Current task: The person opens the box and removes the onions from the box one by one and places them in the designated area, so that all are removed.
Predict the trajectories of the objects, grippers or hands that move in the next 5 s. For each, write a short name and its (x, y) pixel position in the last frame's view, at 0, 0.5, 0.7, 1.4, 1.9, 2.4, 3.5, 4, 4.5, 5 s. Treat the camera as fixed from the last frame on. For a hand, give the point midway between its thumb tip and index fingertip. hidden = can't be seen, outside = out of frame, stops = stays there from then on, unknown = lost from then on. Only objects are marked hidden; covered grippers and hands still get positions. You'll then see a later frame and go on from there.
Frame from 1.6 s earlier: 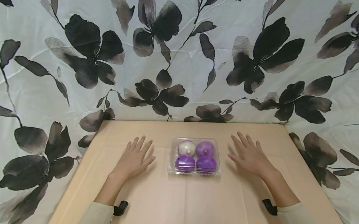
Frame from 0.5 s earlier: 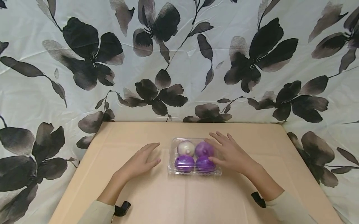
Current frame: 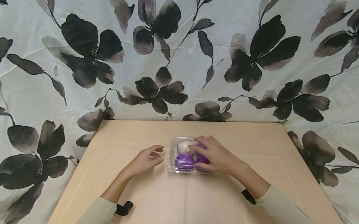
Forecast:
left hand: (162, 154) (165, 156) (166, 159) (169, 161) (166, 164) (165, 167) (168, 163) (169, 163) (167, 166) (166, 167)
right hand: (191, 157) (181, 163) (179, 166) (175, 167) (172, 171) (170, 171) (175, 166) (172, 165) stops

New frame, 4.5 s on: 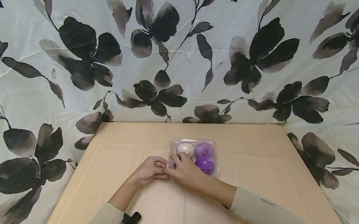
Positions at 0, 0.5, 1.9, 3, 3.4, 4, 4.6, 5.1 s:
left hand: (166, 170) (165, 171) (163, 171) (164, 171) (164, 170) (161, 174) (161, 178) (163, 176)
right hand: (168, 170) (169, 171) (178, 154) (215, 119) (217, 118) (213, 129) (211, 137) (211, 136)

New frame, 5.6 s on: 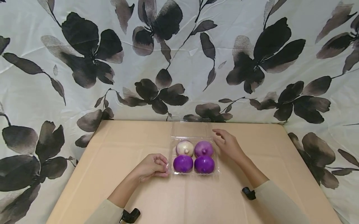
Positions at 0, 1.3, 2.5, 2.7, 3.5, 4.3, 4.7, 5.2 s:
dark purple onion: (204, 164) (204, 164) (201, 170) (203, 168) (213, 153) (227, 130) (230, 126) (230, 127)
left hand: (166, 169) (160, 174) (162, 173) (163, 172) (164, 170) (162, 172) stops
right hand: (213, 135) (200, 175) (198, 174) (200, 171) (211, 155) (226, 130) (230, 125) (230, 125)

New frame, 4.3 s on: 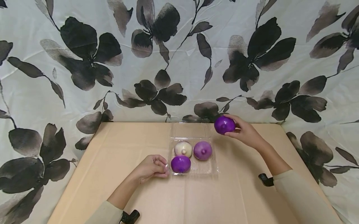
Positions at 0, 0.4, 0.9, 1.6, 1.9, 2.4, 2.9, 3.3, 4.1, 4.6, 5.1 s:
right hand: (224, 125) (228, 121) (228, 121) (228, 124) (227, 124) (226, 124) (227, 126) (230, 126) (230, 129) (215, 136) (204, 145)

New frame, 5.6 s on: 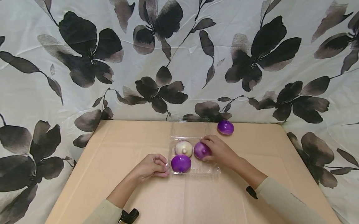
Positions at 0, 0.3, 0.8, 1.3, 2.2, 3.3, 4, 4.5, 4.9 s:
light purple onion: (203, 151) (203, 152) (203, 152) (203, 150) (206, 149) (231, 127) (248, 122) (252, 123) (249, 127)
right hand: (201, 151) (200, 154) (200, 154) (200, 152) (202, 151) (229, 127) (247, 120) (251, 120) (249, 123)

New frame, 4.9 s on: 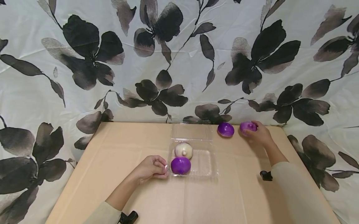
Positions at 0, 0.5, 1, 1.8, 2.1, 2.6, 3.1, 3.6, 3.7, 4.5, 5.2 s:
right hand: (249, 126) (249, 129) (248, 130) (247, 125) (248, 123) (245, 130) (223, 140) (197, 154) (195, 156) (176, 169) (174, 169)

